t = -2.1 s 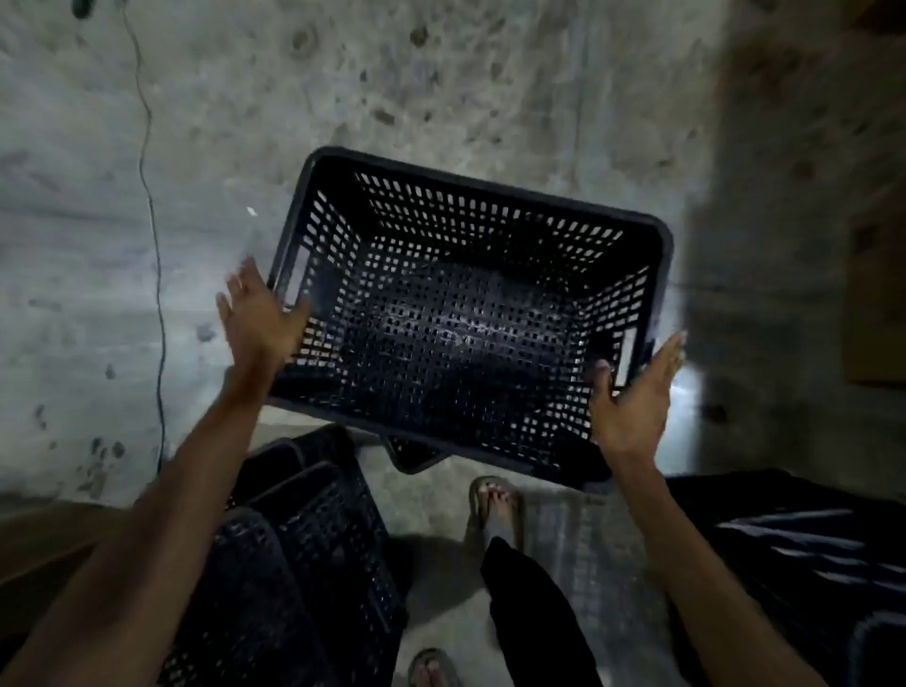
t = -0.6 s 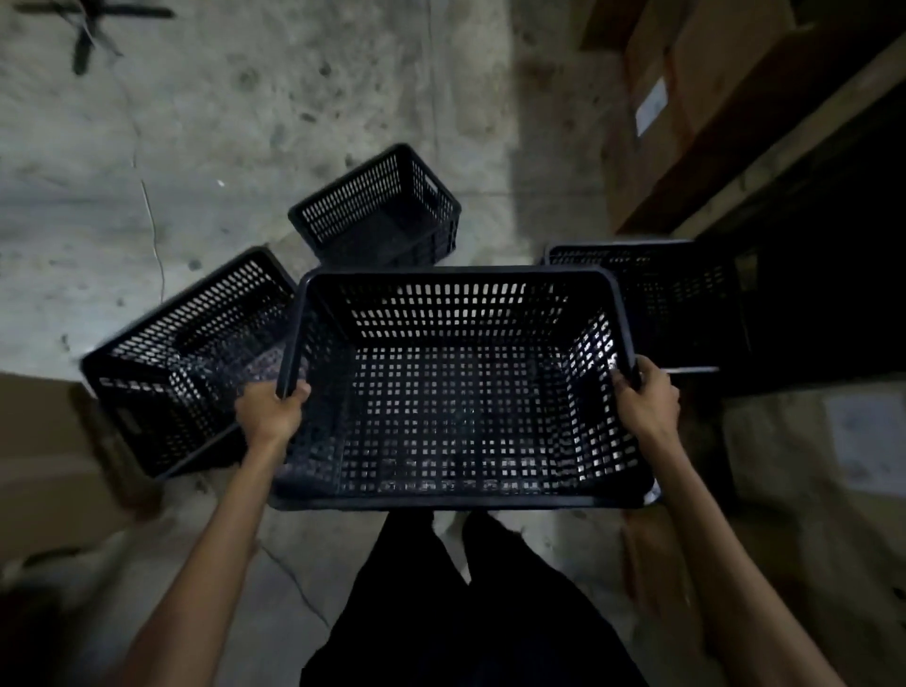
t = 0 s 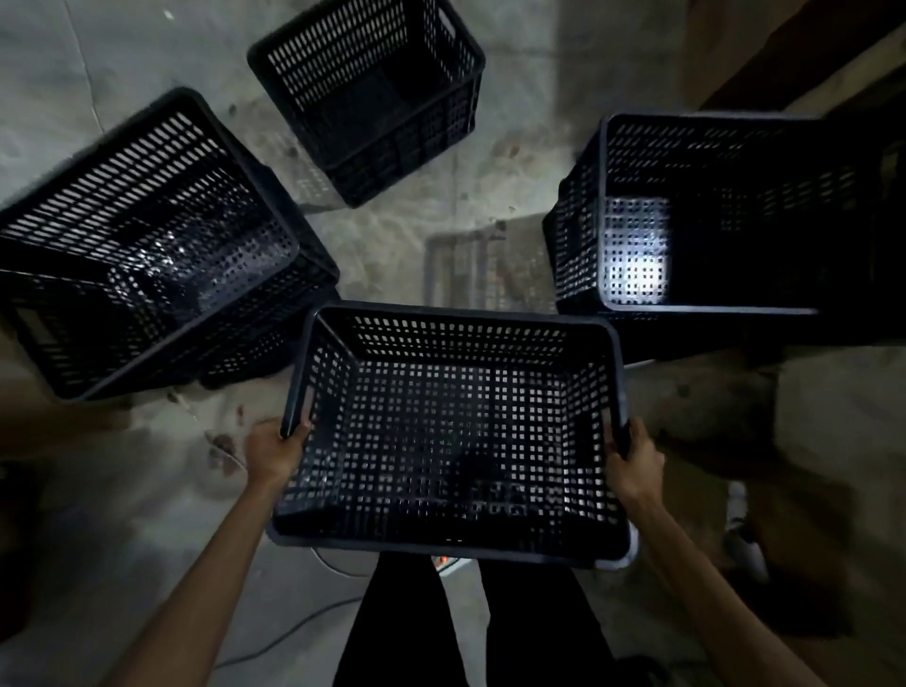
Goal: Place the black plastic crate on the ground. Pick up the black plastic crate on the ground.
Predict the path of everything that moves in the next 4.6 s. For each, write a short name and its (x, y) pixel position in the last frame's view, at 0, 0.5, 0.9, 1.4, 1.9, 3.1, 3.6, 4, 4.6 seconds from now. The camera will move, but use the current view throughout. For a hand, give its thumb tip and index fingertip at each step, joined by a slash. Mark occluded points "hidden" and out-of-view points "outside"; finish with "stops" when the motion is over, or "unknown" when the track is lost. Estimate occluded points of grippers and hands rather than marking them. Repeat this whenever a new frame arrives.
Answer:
black plastic crate: (453, 432) (448, 369) (445, 319) (445, 303) (442, 297) (442, 297) (442, 297) (442, 297) hidden
black plastic crate: (722, 220) (722, 220) (722, 220) (722, 220) (722, 220) (638, 250) (616, 266) (587, 302) (465, 346)
left hand: (301, 426)/(298, 447) (350, 376)/(349, 386) (355, 329)/(352, 323) (359, 321)/(343, 313) (417, 383)/(409, 355) (627, 230)/(585, 207) (592, 231)/(576, 232) (536, 234)/(520, 231) (340, 311)/(335, 309)
right hand: (612, 448)/(614, 438) (551, 372)/(554, 376) (545, 331)/(553, 321) (534, 320)/(552, 305) (496, 410)/(521, 385) (868, 239)/outside (857, 229)/(841, 238) (855, 288)/(842, 294) (632, 326)/(629, 328)

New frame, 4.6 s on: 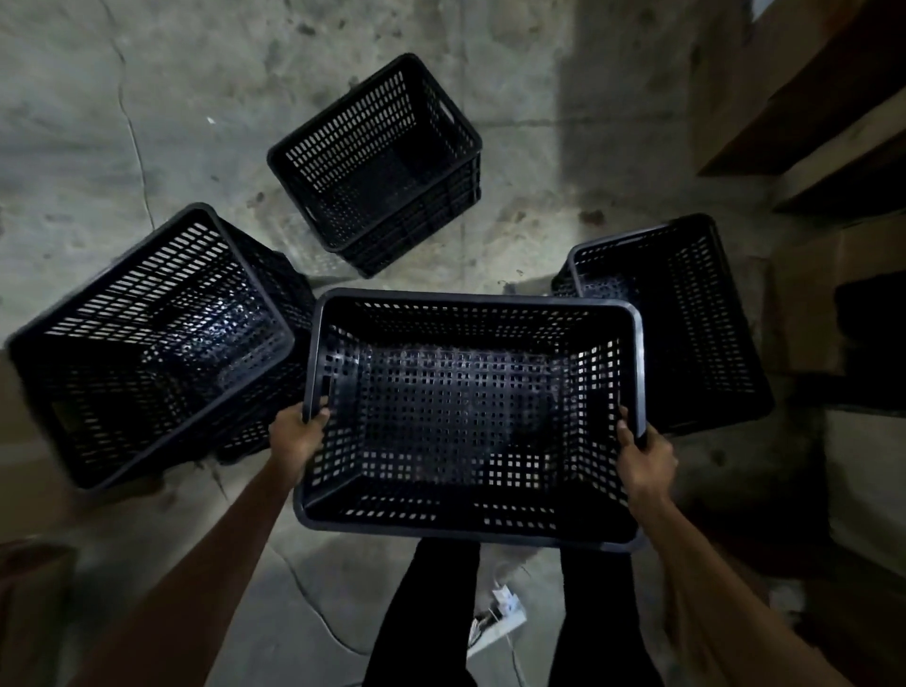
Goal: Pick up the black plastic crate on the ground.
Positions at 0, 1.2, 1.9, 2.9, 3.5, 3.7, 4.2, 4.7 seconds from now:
black plastic crate: (470, 418) (432, 386) stops
left hand: (325, 410)/(322, 405) (307, 379)/(307, 371) (312, 380)/(309, 374) (315, 389)/(317, 381) (312, 376)/(302, 368) (312, 378)/(306, 370) (318, 391)/(318, 389) (314, 377)/(312, 371)
right hand: (622, 421)/(623, 418) (555, 396)/(560, 391) (559, 391)/(564, 385) (566, 394)/(569, 386) (564, 393)/(571, 386) (565, 395)/(569, 386) (568, 389)/(573, 384) (565, 396)/(571, 387)

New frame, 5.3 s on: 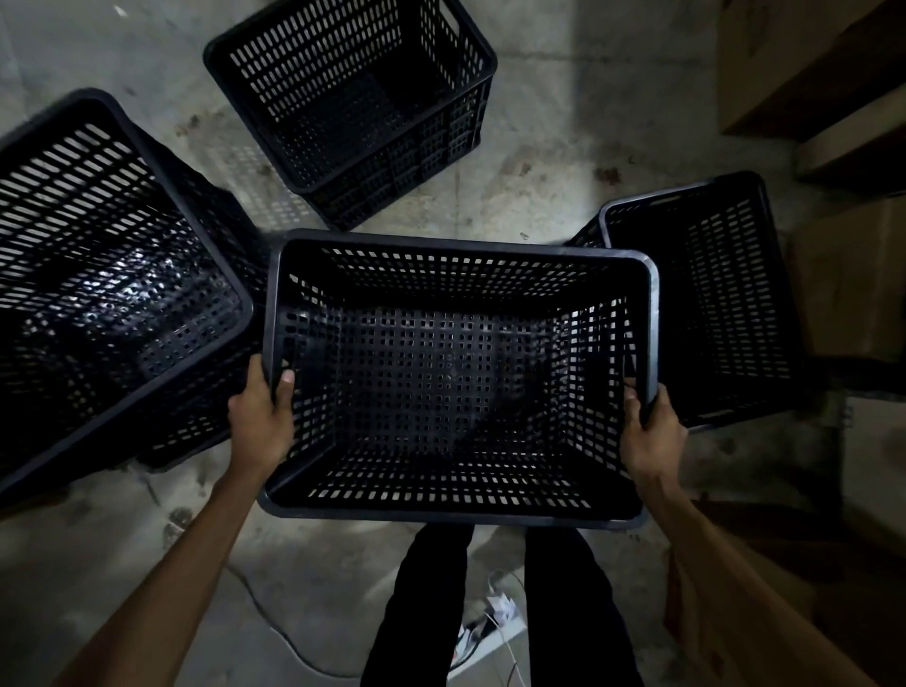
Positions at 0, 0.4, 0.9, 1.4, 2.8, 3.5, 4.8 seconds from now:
black plastic crate: (459, 380) (451, 377) (439, 375) (456, 376) (463, 376) (471, 374) (468, 384)
left hand: (286, 370)/(272, 359) (283, 366)/(284, 363) (274, 365)/(267, 361) (292, 364)/(286, 362) (314, 386)/(301, 385) (306, 382)/(298, 380) (307, 395)/(299, 335)
right hand: (635, 390)/(636, 381) (633, 391)/(636, 383) (631, 375)/(629, 373) (638, 381)/(642, 373) (660, 357)/(666, 357) (655, 362)/(657, 361) (657, 377)/(669, 319)

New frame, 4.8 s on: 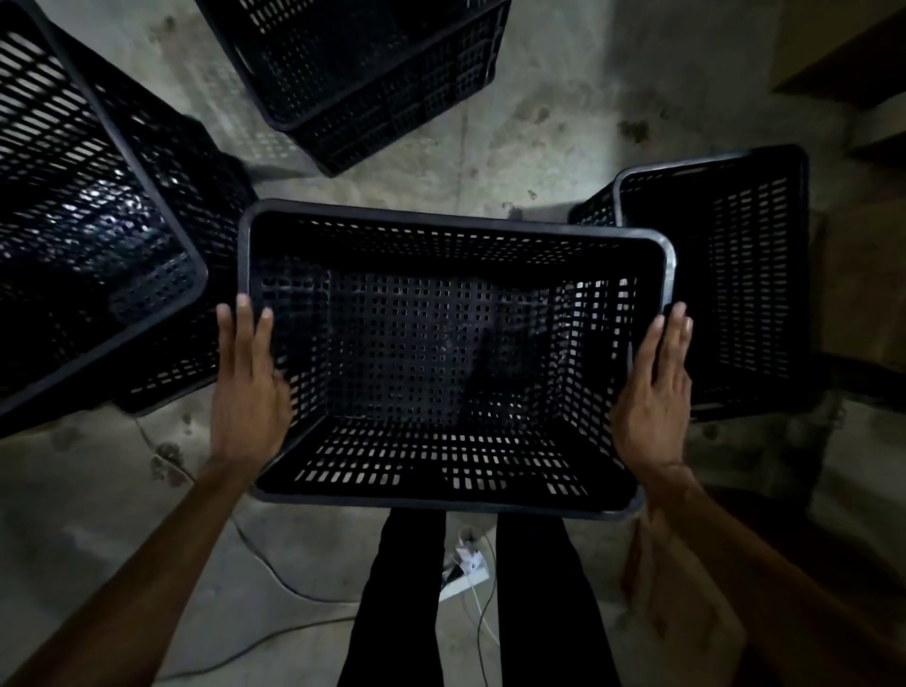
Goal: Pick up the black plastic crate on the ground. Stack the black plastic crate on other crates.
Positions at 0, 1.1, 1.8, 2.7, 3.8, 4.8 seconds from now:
black plastic crate: (450, 357) (441, 363) (428, 382) stops
black plastic crate: (722, 283) (722, 283) (746, 288) (828, 202) (547, 488) (461, 429)
left hand: (269, 370)/(258, 308) (296, 399)/(274, 328) (741, 193)/(744, 155) (821, 17)/(798, 3) outside outside/(29, 441)
right hand: (641, 382)/(665, 324) (626, 404)/(672, 342) (759, 388)/(780, 404) (881, 376)/(856, 381) outside outside/(880, 530)

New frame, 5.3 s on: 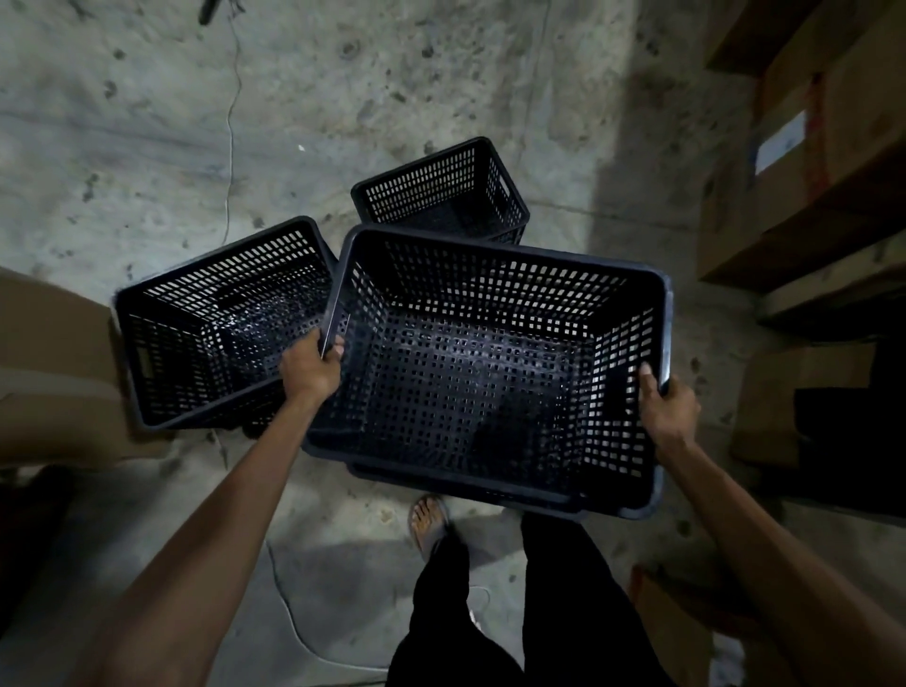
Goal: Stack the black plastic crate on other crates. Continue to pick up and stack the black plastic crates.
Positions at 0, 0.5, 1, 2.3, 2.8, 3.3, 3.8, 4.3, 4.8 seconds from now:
black plastic crate: (488, 371) (483, 403) (482, 404) (475, 405) (480, 410) (482, 422) (526, 381) stops
black plastic crate: (226, 326) (226, 326) (226, 326) (226, 326) (226, 326) (226, 326) (226, 326) (237, 327) (210, 297)
left hand: (336, 344)/(338, 341) (328, 377)/(329, 381) (325, 377)/(321, 377) (340, 385)/(314, 341) (336, 389)/(332, 334) (339, 388)/(324, 327) (100, 395)/(63, 364) (134, 371)/(112, 385) (96, 343)/(101, 349)
right hand: (646, 367)/(642, 396) (644, 403)/(651, 431) (642, 407)/(651, 419) (632, 412)/(683, 378) (628, 428)/(661, 388) (609, 420)/(647, 374) (250, 286)/(263, 226) (305, 294)/(342, 276) (295, 255)/(312, 258)

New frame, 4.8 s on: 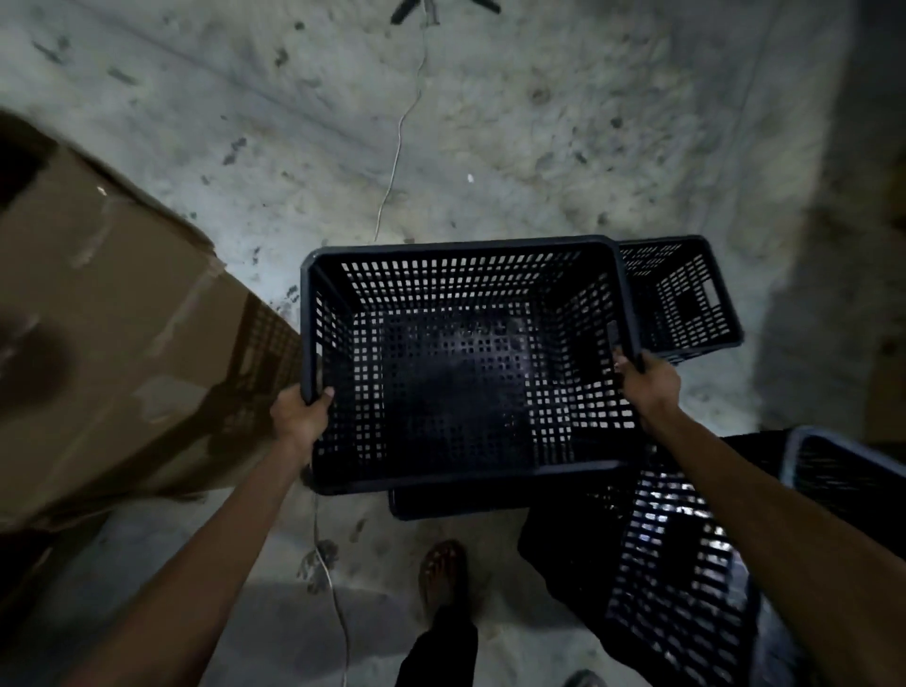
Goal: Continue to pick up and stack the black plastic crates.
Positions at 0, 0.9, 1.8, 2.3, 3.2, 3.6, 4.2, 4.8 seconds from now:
black plastic crate: (474, 365) hidden outside outside outside outside outside outside

